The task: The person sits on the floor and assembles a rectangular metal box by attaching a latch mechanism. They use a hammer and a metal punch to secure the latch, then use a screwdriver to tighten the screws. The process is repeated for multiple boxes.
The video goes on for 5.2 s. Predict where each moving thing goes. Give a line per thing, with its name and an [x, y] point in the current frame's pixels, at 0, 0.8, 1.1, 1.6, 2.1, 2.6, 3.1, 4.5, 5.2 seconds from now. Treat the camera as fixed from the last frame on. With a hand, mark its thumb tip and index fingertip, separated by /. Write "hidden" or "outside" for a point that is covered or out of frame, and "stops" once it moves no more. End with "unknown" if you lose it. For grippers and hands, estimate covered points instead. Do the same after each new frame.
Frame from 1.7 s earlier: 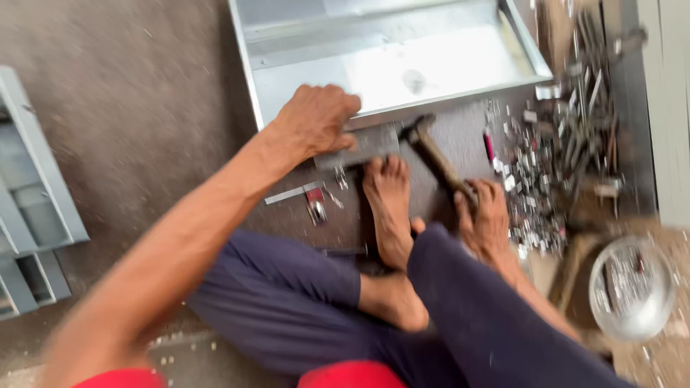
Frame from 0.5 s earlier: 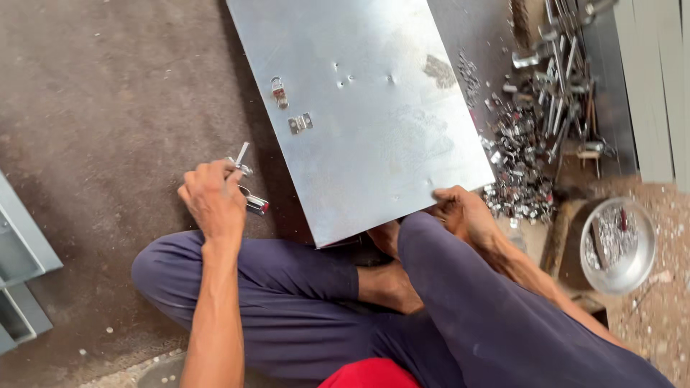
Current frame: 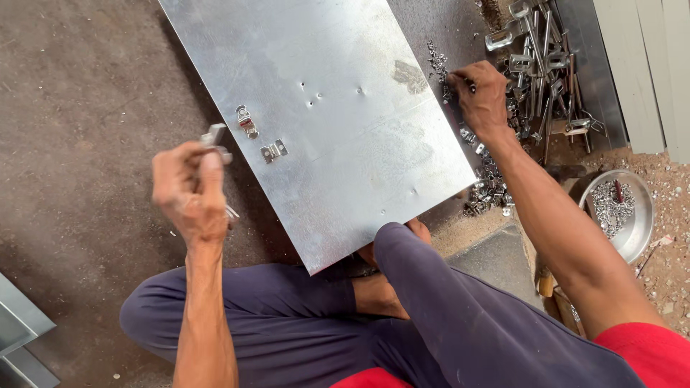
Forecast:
galvanized metal door panel: [318, 113] [318, 113] [318, 113] [318, 113] [318, 113] [318, 113] [318, 113] [351, 85] [307, 111]
steel sliding bolt latch: [213, 162] [343, 110] [334, 101] [305, 108] [306, 105] [307, 105] [311, 105] [361, 49] [382, 159]
left hand: [207, 155]/[207, 152] [379, 110]/[374, 103] [365, 90]/[360, 86] [319, 103]/[313, 97] [319, 97]/[311, 92] [320, 98]/[312, 90] [323, 94]/[320, 82] [378, 137]/[294, 39] [318, 189]/[352, 142]
right hand: [447, 77]/[450, 70] [441, 62]/[441, 57] [442, 61]/[446, 60] [353, 58]/[358, 54] [322, 84]/[319, 76] [327, 80]/[319, 76] [343, 73]/[339, 70] [377, 37]/[364, 13] [369, 105]/[341, 99]

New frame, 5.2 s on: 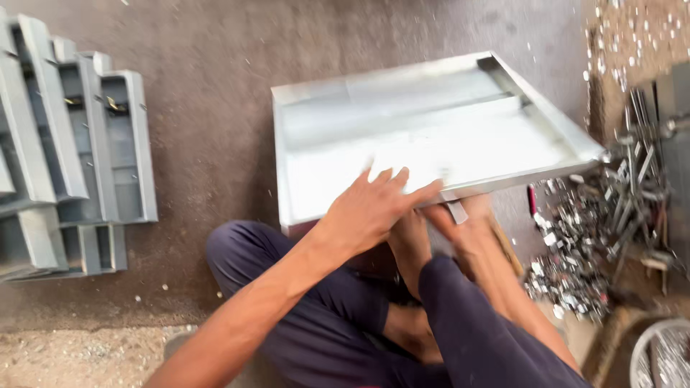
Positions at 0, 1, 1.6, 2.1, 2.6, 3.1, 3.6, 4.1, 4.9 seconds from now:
galvanized metal door panel: [420, 140] [348, 117] [362, 142] [371, 137] [374, 137] [367, 133] [420, 124] [428, 125] [419, 120]
steel sliding bolt latch: [455, 209] [374, 165] [405, 236] [409, 229] [409, 232] [406, 233] [450, 231] [447, 224] [433, 214]
wooden-handled hammer: [505, 246] [505, 246] [496, 230] [458, 202] [537, 227] [456, 180] [549, 140] [552, 141] [442, 173]
left hand: [394, 207]/[443, 179] [311, 133]/[338, 117] [360, 176]/[380, 169] [358, 169]/[378, 162] [357, 166]/[379, 159] [359, 167]/[381, 161] [431, 204]/[418, 179] [389, 177]/[414, 172] [386, 194]/[429, 162]
right hand: [464, 160]/[441, 148] [382, 189]/[407, 139] [503, 254]/[521, 247] [480, 270]/[479, 262] [473, 225]/[474, 225] [456, 229]/[455, 221] [513, 204]/[538, 204] [511, 204]/[533, 200] [463, 219]/[472, 247]

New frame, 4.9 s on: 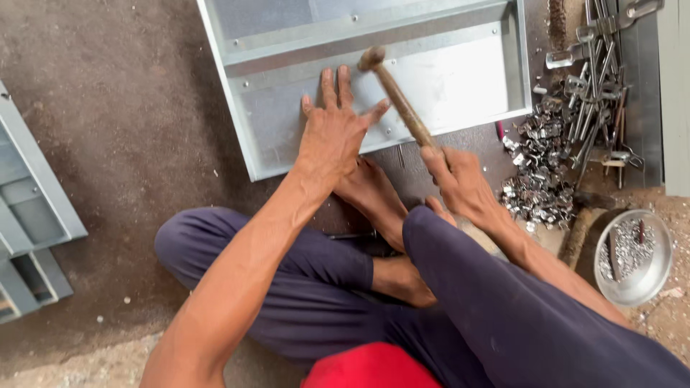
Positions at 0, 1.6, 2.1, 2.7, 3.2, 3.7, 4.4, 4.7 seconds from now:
galvanized metal door panel: [369, 52] outside hidden hidden hidden hidden hidden hidden
galvanized metal door panel: hidden hidden hidden hidden outside [350, 72] [339, 58] [339, 58]
wooden-handled hammer: [404, 111] [431, 148] [431, 148] [431, 148] [431, 148] [431, 148] [431, 148] [441, 172]
rectangular iron block: hidden [339, 70] [339, 70] [355, 69] [348, 140] hidden hidden hidden
right hand: [432, 156]/[444, 182] [353, 181]/[341, 169] unknown

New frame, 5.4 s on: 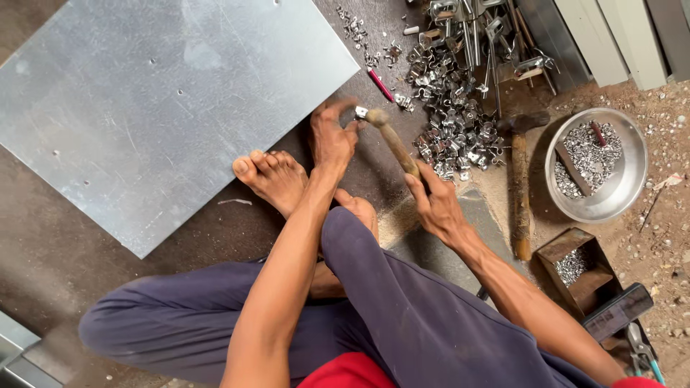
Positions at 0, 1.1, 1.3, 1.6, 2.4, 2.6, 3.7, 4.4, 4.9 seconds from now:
steel sliding bolt latch: hidden hidden hidden hidden [312, 128] [326, 124] [314, 80] [263, 144] [236, 112]
wooden-handled hammer: [401, 154] [426, 191] stops
small steel latch staple: hidden hidden hidden hidden [223, 126] [223, 126] [223, 126] [239, 143] [252, 156]
small steel guide bracket: hidden hidden hidden hidden [186, 108] [186, 108] [263, 92] [236, 127] [232, 81]
small steel guide bracket: hidden hidden hidden hidden [198, 122] hidden hidden [240, 169] [190, 131]
left hand: [363, 120]/[358, 101] [380, 114]/[382, 110] [372, 105]/[380, 109] [283, 112]/[283, 92] [306, 142]/[301, 124] [268, 137]/[257, 101] [247, 122]/[222, 97] [222, 147]/[212, 133] [255, 162]/[248, 150]
right hand: [413, 180]/[413, 168] [408, 77]/[422, 52] [392, 88]/[403, 73] outside [302, 88]/[326, 100] [336, 99]/[339, 134] [334, 101]/[327, 110] [290, 139]/[288, 156] [265, 129]/[249, 121]

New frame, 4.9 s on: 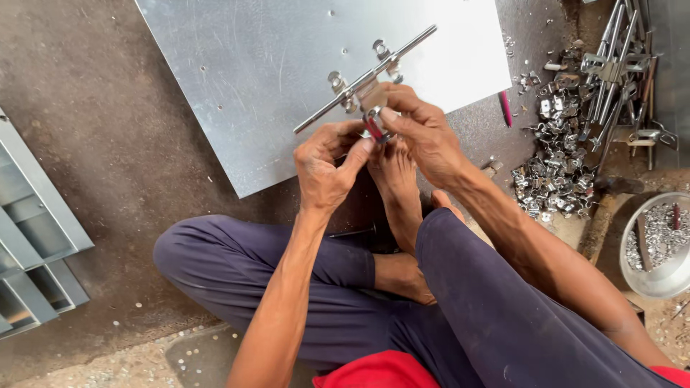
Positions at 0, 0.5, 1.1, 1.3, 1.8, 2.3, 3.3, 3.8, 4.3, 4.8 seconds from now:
steel sliding bolt latch: [369, 88] [363, 118] [359, 115] [359, 116] [354, 119] [363, 114] [370, 112] stops
pink marker pen: [506, 109] [506, 109] [506, 109] [506, 109] [532, 92] [558, 75] [387, 134] [368, 138] [382, 48] [376, 57]
small steel guide bracket: [386, 58] [365, 81] [349, 84] [347, 86] [339, 67] [349, 64] stops
small steel guide bracket: [344, 92] [358, 132] stops
left hand: [366, 141]/[363, 128] [355, 163]/[347, 150] [347, 137]/[344, 126] [346, 106]/[332, 96] [349, 87]/[322, 44] [365, 129]/[346, 46] [371, 123]/[354, 45] stops
right hand: [391, 113]/[373, 101] [396, 115]/[381, 104] [391, 129]/[373, 103] [390, 131]/[374, 104] [451, 105]/[456, 88] [530, 93]/[542, 73] [387, 139]/[380, 126] [369, 143]/[362, 132] [385, 50]/[384, 43] [374, 58]/[371, 50]

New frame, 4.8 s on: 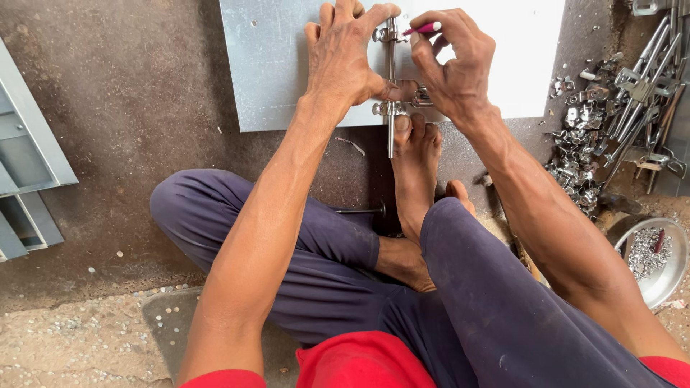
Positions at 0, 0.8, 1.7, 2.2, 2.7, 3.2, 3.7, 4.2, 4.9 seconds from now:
galvanized metal door panel: [390, 45] [390, 45] [390, 45] [390, 45] [390, 45] [390, 45] [390, 45] [412, 55] [421, 57]
steel sliding bolt latch: [394, 88] [393, 89] [380, 92] [385, 89] [386, 89] [389, 85] [349, 166] [357, 178] [357, 178]
pink marker pen: [423, 29] [407, 35] [474, 97] [437, 110] [437, 95] [470, 151] hidden hidden hidden
small steel latch staple: hidden hidden [423, 98] [420, 97] [421, 99] [420, 96] [452, 133] hidden hidden
small steel guide bracket: [389, 109] [389, 109] [389, 109] hidden hidden hidden [358, 160] [354, 183] hidden
left hand: [398, 102]/[394, 15] [390, 99]/[395, 15] [378, 94]/[365, 77] [413, 116]/[416, 89] [414, 111]/[416, 90] [398, 79]/[383, 23] [352, 169]/[351, 141] [313, 96]/[318, 102] [330, 112]/[329, 96]
right hand: [414, 31]/[413, 22] [414, 39]/[411, 26] [456, 103]/[454, 94] [432, 117]/[435, 104] [437, 102]/[440, 91] [466, 163]/[474, 138] [455, 134]/[461, 125] [506, 72]/[505, 90] [521, 68]/[532, 90]

